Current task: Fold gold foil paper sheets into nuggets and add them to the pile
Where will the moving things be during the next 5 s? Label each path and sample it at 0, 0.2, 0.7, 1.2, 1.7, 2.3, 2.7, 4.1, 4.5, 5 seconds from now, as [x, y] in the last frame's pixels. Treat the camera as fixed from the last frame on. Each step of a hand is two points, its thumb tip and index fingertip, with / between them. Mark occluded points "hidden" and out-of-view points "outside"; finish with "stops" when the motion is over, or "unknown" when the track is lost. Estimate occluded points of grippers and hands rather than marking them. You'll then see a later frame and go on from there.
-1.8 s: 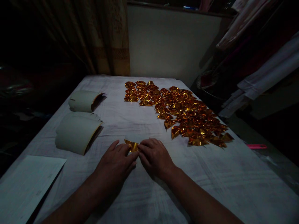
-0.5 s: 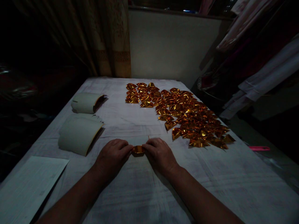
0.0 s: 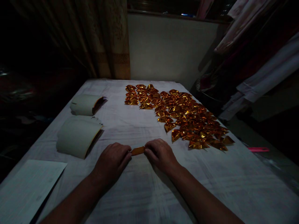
left hand: [130, 154]/[130, 154] [131, 152]/[129, 153] [130, 151]/[130, 148] [132, 153]/[137, 149] [130, 153]/[136, 148] [134, 168]/[137, 150] [128, 170]/[132, 152] [135, 153]/[137, 148] [138, 155]/[142, 147] [138, 156]/[143, 149]
right hand: [146, 150]/[145, 150] [146, 148]/[147, 150] [145, 147]/[145, 148] [142, 150]/[140, 145] [139, 161]/[140, 144] [139, 161]/[142, 143] [139, 161]/[141, 144] [145, 159]/[143, 149] [145, 162]/[140, 152] [145, 162]/[139, 155]

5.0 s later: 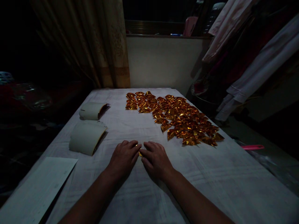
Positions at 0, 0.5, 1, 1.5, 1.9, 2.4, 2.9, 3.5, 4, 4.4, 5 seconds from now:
left hand: [138, 153]/[142, 147] [138, 154]/[143, 147] [138, 154]/[141, 149] [137, 154]/[140, 148] [137, 154]/[139, 155] [136, 155]/[138, 155] [137, 155]/[138, 157] [133, 167]/[140, 163] [134, 170]/[142, 160] [133, 172]/[142, 160] [134, 172]/[141, 163]
right hand: [144, 158]/[139, 152] [145, 158]/[142, 149] [145, 158]/[144, 146] [145, 157]/[144, 146] [147, 159]/[144, 146] [143, 157]/[141, 155] [140, 161]/[139, 161] [143, 155]/[142, 156] [142, 153]/[141, 154] stops

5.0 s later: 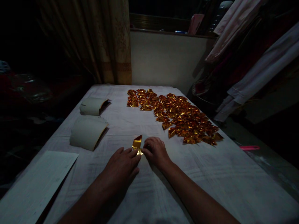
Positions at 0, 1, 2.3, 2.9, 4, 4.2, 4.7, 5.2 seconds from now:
left hand: [135, 168]/[142, 159] [136, 163]/[139, 162] [138, 151]/[136, 149] [140, 153]/[142, 150] [142, 156]/[149, 150] stops
right hand: [143, 149]/[144, 149] [154, 146]/[147, 144] [154, 149]/[148, 140] [148, 152]/[145, 150] [148, 149]/[147, 148] [151, 147]/[148, 145] [150, 146]/[145, 143] [148, 148]/[144, 144]

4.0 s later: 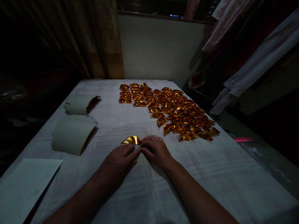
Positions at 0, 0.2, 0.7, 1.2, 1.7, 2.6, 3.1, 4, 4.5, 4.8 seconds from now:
left hand: [135, 158]/[143, 150] [134, 157]/[141, 149] [135, 156]/[141, 149] [136, 156]/[141, 149] [135, 158]/[141, 151] [135, 160]/[141, 152] [136, 160]/[142, 155] [135, 160]/[142, 151] [134, 159]/[140, 154] [134, 162]/[139, 157]

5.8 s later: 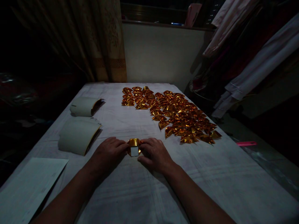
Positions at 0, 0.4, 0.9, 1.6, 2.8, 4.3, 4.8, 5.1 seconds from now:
left hand: [126, 150]/[130, 148] [125, 148]/[127, 148] [127, 149]/[127, 150] [126, 144]/[123, 148] [135, 156]/[139, 144] [131, 144]/[131, 143] [127, 144]/[128, 144] [124, 141]/[122, 145]
right hand: [139, 157]/[138, 149] [141, 151]/[138, 147] [142, 149]/[139, 147] [143, 145]/[142, 145] [138, 153]/[137, 140] [139, 150]/[138, 140] [141, 144]/[140, 144] [141, 140]/[138, 141]

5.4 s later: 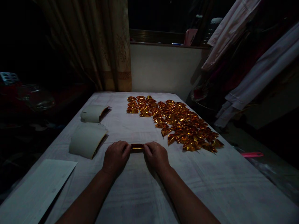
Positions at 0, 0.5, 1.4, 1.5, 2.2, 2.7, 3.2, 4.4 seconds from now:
gold foil paper sheet: [137, 148] [138, 148] [136, 149] [136, 149] [138, 147] [140, 143] [143, 126] [132, 143]
left hand: [129, 145]/[127, 150] [130, 146]/[129, 150] [129, 145]/[128, 150] [129, 145]/[128, 150] [131, 145]/[129, 149] [131, 143]/[129, 149] [126, 141]/[127, 148] [126, 141]/[129, 142]
right hand: [146, 146]/[143, 149] [146, 146]/[144, 149] [144, 147]/[142, 151] [144, 147]/[142, 151] [147, 147]/[146, 149] [151, 142]/[148, 143] [152, 126]/[151, 127] [139, 141]/[134, 140]

